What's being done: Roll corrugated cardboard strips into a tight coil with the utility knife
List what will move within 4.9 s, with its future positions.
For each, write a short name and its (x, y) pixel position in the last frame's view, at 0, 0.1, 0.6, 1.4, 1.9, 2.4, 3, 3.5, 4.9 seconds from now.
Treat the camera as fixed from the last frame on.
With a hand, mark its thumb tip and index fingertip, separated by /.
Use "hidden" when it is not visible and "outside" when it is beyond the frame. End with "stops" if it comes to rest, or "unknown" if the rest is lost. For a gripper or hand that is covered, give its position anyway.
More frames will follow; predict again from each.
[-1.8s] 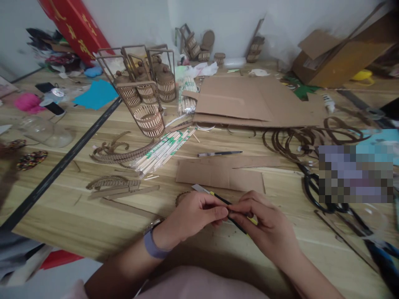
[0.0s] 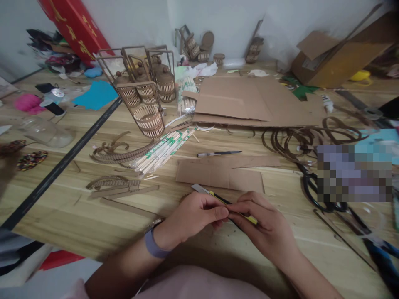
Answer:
left hand: (235, 211)/(228, 223) (234, 212)/(228, 223) (233, 215)/(233, 220) (234, 206)/(231, 217) (234, 213)/(235, 217) (230, 209)/(231, 215) (235, 211)/(232, 219) (232, 214)/(234, 220) (230, 208)/(232, 210)
right hand: (231, 210)/(224, 211) (231, 211)/(224, 212) (230, 211)/(228, 217) (235, 209)/(224, 206) (231, 211)/(230, 216) (231, 212)/(220, 201) (234, 209)/(226, 208) (230, 211)/(231, 218) (231, 212)/(223, 204)

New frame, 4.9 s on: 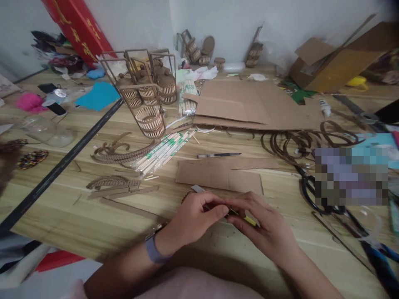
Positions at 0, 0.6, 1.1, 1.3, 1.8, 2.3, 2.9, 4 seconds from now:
left hand: (229, 209)/(231, 212) (233, 211)/(231, 219) (233, 214)/(231, 218) (232, 212)/(229, 217) (235, 211)/(232, 217) (234, 217)/(234, 219) (236, 209)/(231, 217) (231, 213)/(226, 208)
right hand: (231, 213)/(223, 205) (235, 212)/(227, 209) (230, 213)/(227, 213) (232, 213)/(219, 205) (235, 210)/(226, 208) (231, 213)/(230, 217) (237, 210)/(225, 204) (233, 212)/(224, 208)

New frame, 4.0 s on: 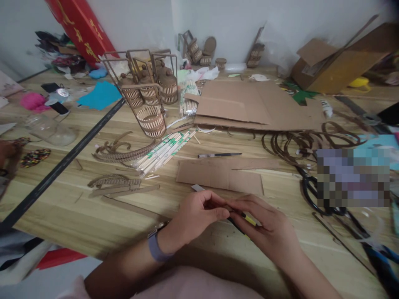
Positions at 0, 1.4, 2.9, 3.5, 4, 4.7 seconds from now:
corrugated cardboard strip coil: (229, 212) (234, 221) (233, 225) (232, 218) (234, 227) (234, 223)
left hand: (231, 213)/(226, 207) (238, 225)/(228, 224) (234, 227)/(238, 228) (237, 217)/(226, 222) (243, 232)/(235, 233) (243, 227)/(226, 227)
right hand: (234, 211)/(224, 207) (233, 220)/(228, 218) (233, 221)/(229, 222) (232, 219)/(225, 211) (230, 225)/(229, 225) (232, 220)/(226, 220)

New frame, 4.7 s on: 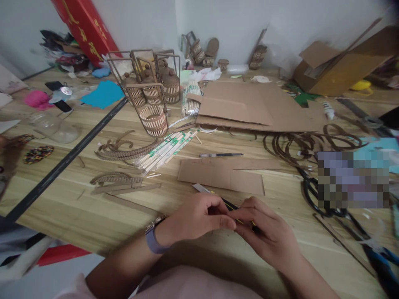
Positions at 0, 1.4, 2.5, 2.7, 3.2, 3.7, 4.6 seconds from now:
left hand: (245, 225)/(227, 225) (247, 229)/(235, 229) (246, 223)/(228, 224) (247, 231)/(237, 229) (242, 219)/(229, 221) (244, 222)/(231, 221) (244, 224)/(238, 224)
right hand: (233, 218)/(227, 218) (230, 221)/(230, 222) (231, 218)/(225, 216) (229, 223)/(228, 224) (229, 216)/(224, 215) (230, 215)/(223, 210) (232, 219)/(231, 217)

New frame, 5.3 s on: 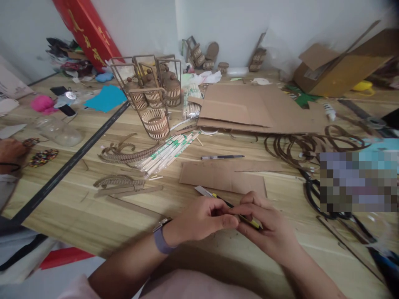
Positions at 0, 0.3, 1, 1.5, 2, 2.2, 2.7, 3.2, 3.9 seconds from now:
corrugated cardboard strip coil: (238, 218) (240, 226) (238, 223) (236, 218) (238, 223) (236, 218) (239, 229) (237, 224) (229, 207)
left hand: (245, 223)/(229, 227) (248, 232)/(239, 235) (245, 226)/(239, 229) (244, 223)/(229, 222) (245, 226)/(236, 228) (244, 225)/(231, 224) (246, 231)/(239, 232) (245, 228)/(232, 227) (232, 205)/(227, 198)
right hand: (233, 218)/(228, 217) (234, 230)/(231, 225) (232, 222)/(231, 220) (230, 218)/(224, 212) (230, 223)/(229, 219) (231, 219)/(224, 211) (233, 231)/(231, 226) (230, 227)/(228, 225) (225, 214)/(234, 215)

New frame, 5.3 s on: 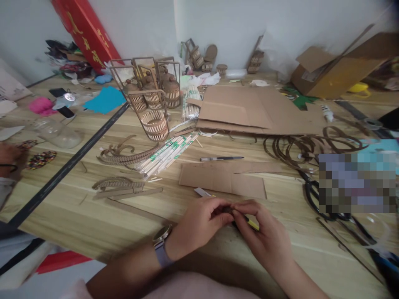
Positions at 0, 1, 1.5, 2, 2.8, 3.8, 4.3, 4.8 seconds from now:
corrugated cardboard strip coil: (229, 212) (227, 218) (213, 196) (212, 194) (222, 208) hidden hidden hidden
white tape roll: (208, 134) (208, 134) (208, 134) (203, 142) (223, 182) (215, 179) stops
left hand: (233, 217)/(237, 208) (233, 229)/(236, 220) (217, 201)/(219, 195) (212, 197)/(218, 191) (222, 210)/(229, 206) (217, 205)/(226, 199) (217, 205)/(226, 202) (221, 208)/(227, 204)
right hand: (236, 211)/(234, 214) (249, 221)/(237, 209) (220, 152)/(220, 147) (208, 150)/(208, 149) (243, 186)/(239, 185) (236, 195)/(223, 189) (236, 197)/(227, 195) (235, 192)/(232, 195)

